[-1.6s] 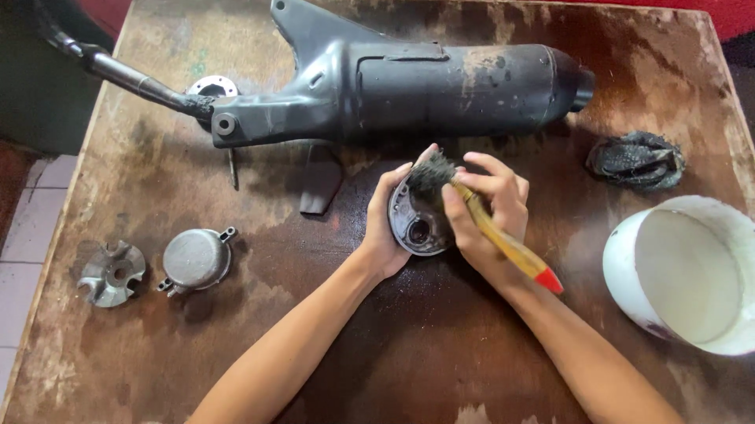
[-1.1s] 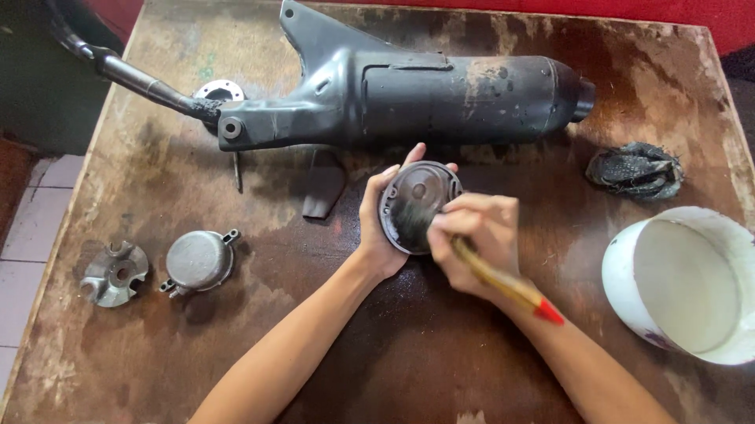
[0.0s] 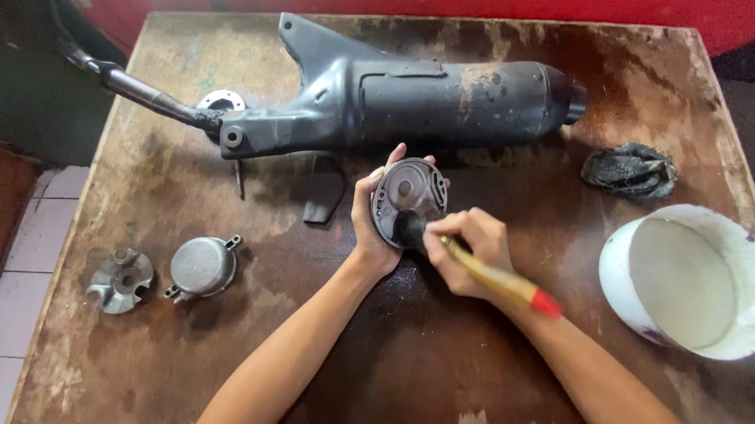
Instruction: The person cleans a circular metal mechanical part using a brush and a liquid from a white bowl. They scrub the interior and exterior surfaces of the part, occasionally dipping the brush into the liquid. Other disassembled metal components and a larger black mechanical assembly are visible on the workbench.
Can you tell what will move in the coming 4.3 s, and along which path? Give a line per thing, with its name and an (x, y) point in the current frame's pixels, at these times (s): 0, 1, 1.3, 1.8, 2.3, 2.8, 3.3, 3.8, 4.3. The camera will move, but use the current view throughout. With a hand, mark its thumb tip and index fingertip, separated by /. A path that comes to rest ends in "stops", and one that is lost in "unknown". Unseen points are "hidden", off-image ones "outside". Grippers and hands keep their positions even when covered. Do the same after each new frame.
yellow paintbrush with red tip: (474, 266) (493, 238) (491, 249) (496, 230) (495, 247) (484, 255) (487, 247) (497, 234) (485, 249)
right hand: (440, 224)/(441, 221) (452, 207)/(462, 206) (448, 216)/(456, 215) (453, 206)/(458, 204) (449, 216)/(458, 214) (447, 217)/(457, 211) (447, 213)/(457, 207) (450, 208)/(466, 205) (443, 218)/(457, 215)

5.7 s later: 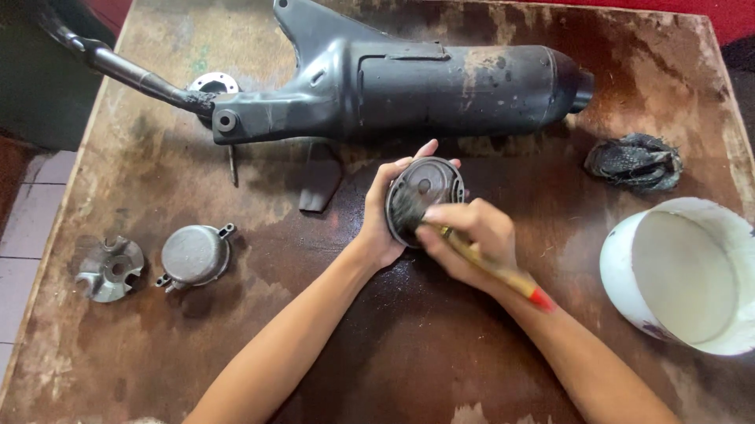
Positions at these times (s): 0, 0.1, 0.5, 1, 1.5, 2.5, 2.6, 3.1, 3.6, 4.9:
round silver recessed metal cover: (425, 200) (425, 203) (422, 202) (408, 189) stops
yellow paintbrush with red tip: (471, 254) (476, 238) (482, 227) (501, 230) (491, 240) (495, 229) (476, 264) (497, 223) (481, 259) (488, 239)
left hand: (401, 160)/(440, 141) (402, 162)/(440, 143) (402, 156)/(439, 137) (376, 154)/(409, 129) (374, 158)/(408, 133) (370, 158)/(404, 126) (369, 159)/(405, 130) (371, 156)/(406, 127) (365, 161)/(401, 129) (367, 164)/(407, 134)
right hand: (427, 215)/(442, 198) (429, 218)/(442, 201) (436, 206)/(444, 198) (454, 204)/(459, 205) (444, 207)/(450, 208) (455, 196)/(465, 193) (438, 217)/(449, 211) (456, 191)/(465, 191) (442, 219)/(448, 217) (437, 214)/(445, 206)

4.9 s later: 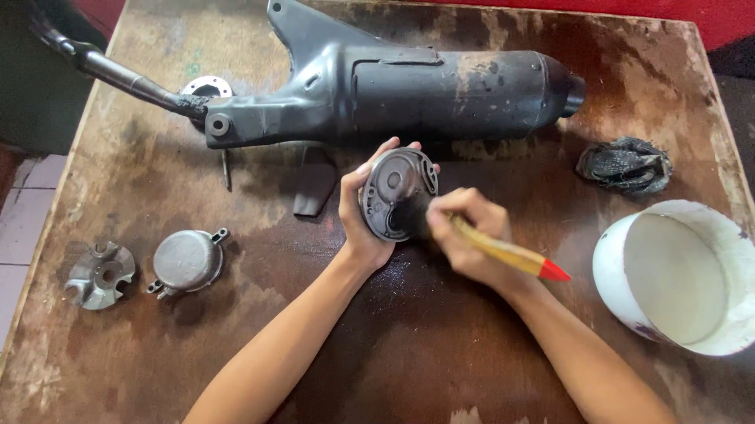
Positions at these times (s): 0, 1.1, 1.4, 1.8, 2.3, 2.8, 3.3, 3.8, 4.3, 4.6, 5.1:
round silver recessed metal cover: (398, 194) (400, 190) (408, 202) (410, 203) (418, 211) (416, 210) (417, 204) (405, 198) (397, 193) stops
yellow paintbrush with red tip: (481, 241) (475, 235) (460, 248) (470, 242) (471, 249) (475, 243) (462, 272) (479, 233) (487, 229) (494, 221) (481, 243)
left hand: (362, 167)/(401, 137) (365, 160)/(405, 131) (378, 165)/(420, 146) (381, 166)/(426, 146) (400, 174)/(440, 155) (396, 170)/(429, 146) (390, 164)/(427, 145) (375, 163)/(410, 137) (362, 163)/(397, 133) (363, 162)/(396, 134) (367, 167)/(405, 137)
right hand: (432, 217)/(439, 208) (428, 208)/(438, 197) (427, 207)/(443, 194) (427, 212)/(440, 197) (434, 214)/(448, 197) (426, 216)/(437, 206) (420, 230)/(432, 219) (440, 199)/(449, 194) (444, 200)/(454, 197) (447, 204)/(453, 199) (436, 217)/(445, 211)

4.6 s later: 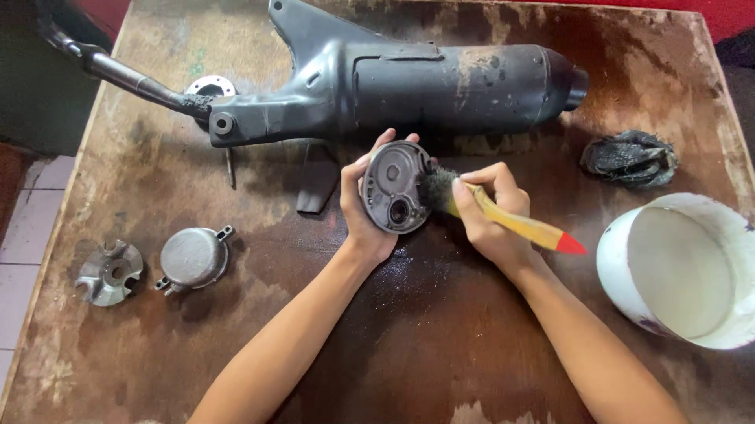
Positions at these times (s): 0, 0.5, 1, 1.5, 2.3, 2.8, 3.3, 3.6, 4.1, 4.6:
round silver recessed metal cover: (398, 187) (401, 189) (395, 184) (398, 188) (401, 191) (401, 191) (411, 197) (410, 194) (418, 207) (419, 208)
yellow paintbrush with red tip: (495, 216) (483, 238) (485, 233) (497, 219) (482, 235) (461, 260) (485, 227) (488, 222) (468, 270) (475, 232)
left hand: (364, 157)/(397, 128) (368, 162)/(405, 132) (359, 157)/(393, 126) (362, 163)/(398, 130) (361, 164)/(402, 133) (362, 164)/(402, 132) (376, 166)/(411, 140) (374, 164)/(413, 136) (406, 162)/(442, 147) (398, 154)/(430, 137)
right hand: (448, 198)/(455, 194) (437, 211)/(446, 205) (446, 199)/(457, 195) (446, 200)/(451, 200) (431, 209)/(438, 203) (421, 215)/(430, 208) (440, 185)/(449, 186) (432, 197)/(442, 194) (412, 232)/(420, 224) (441, 189)/(452, 179)

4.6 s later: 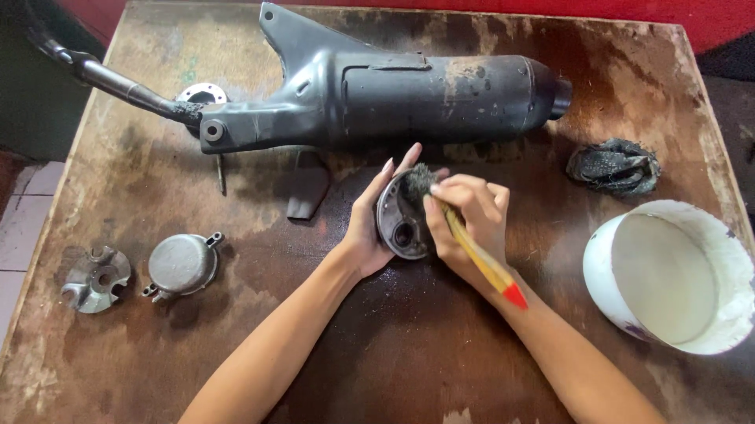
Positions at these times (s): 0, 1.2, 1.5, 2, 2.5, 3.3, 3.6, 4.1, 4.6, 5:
round silver recessed metal cover: (408, 214) (393, 190) (389, 184) (234, 126) (199, 130) (181, 199) stops
yellow paintbrush with red tip: (464, 238) (466, 255) (522, 221) (332, 129) (233, 97) (218, 38) (219, 64) (227, 62) (277, 44) (304, 21)
small metal disc with center hole and screws: (202, 99) (202, 99) (202, 99) (202, 99) (202, 99) (202, 99) (191, 98) (199, 89) outside (262, 83)
left hand: (388, 162)/(420, 145) (368, 174)/(387, 129) (353, 155)/(381, 123) (177, 93)/(231, 73) (164, 120)/(171, 132) (193, 61)/(196, 53) (219, 95)/(212, 84) (219, 104)/(207, 92) outside (285, 90)/(263, 44)
right hand: (430, 196)/(440, 186) (429, 210)/(436, 202) (468, 192)/(463, 198) (289, 128)/(300, 162) (240, 118)/(272, 132) (225, 71)/(254, 55) (220, 99)/(241, 94) (229, 89)/(250, 80) (188, 2)/outside (284, 79)/(304, 54)

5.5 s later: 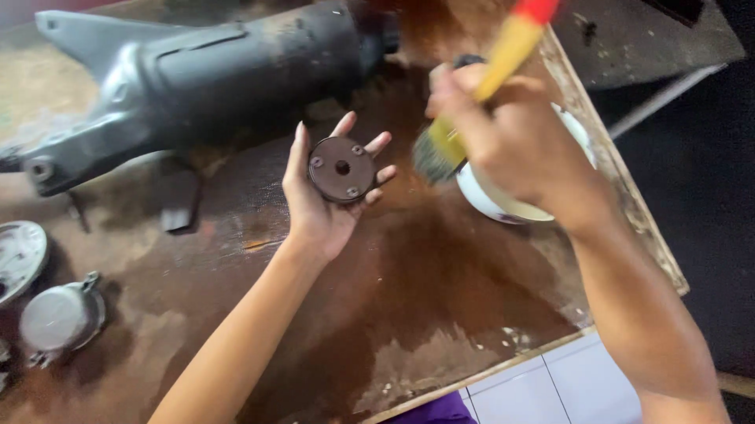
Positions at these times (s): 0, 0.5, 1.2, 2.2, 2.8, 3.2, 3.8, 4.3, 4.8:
yellow paintbrush with red tip: (488, 85) (568, 121) (501, 250) (519, 261) (496, 259) (514, 233) (508, 277) (515, 265) (516, 250)
small metal disc with center hole and screws: (342, 168) (394, 189) (467, 214) (436, 214) (448, 218) (452, 217) (444, 218) (440, 216) (449, 218)
left hand: (298, 126)/(353, 112) (317, 141)/(361, 123) (425, 168)/(458, 149) (420, 179)/(456, 156) (430, 180)/(460, 160) (432, 178)/(464, 168) (414, 182)/(454, 164) (415, 182)/(454, 161) (425, 181)/(461, 163)
right hand: (441, 88)/(437, 119) (527, 120)/(534, 142) (443, 225)/(452, 212) (479, 214)/(490, 211) (448, 225)/(454, 212) (483, 194)/(490, 183) (471, 228)/(478, 224) (478, 215)/(486, 209) (483, 204)/(488, 198)

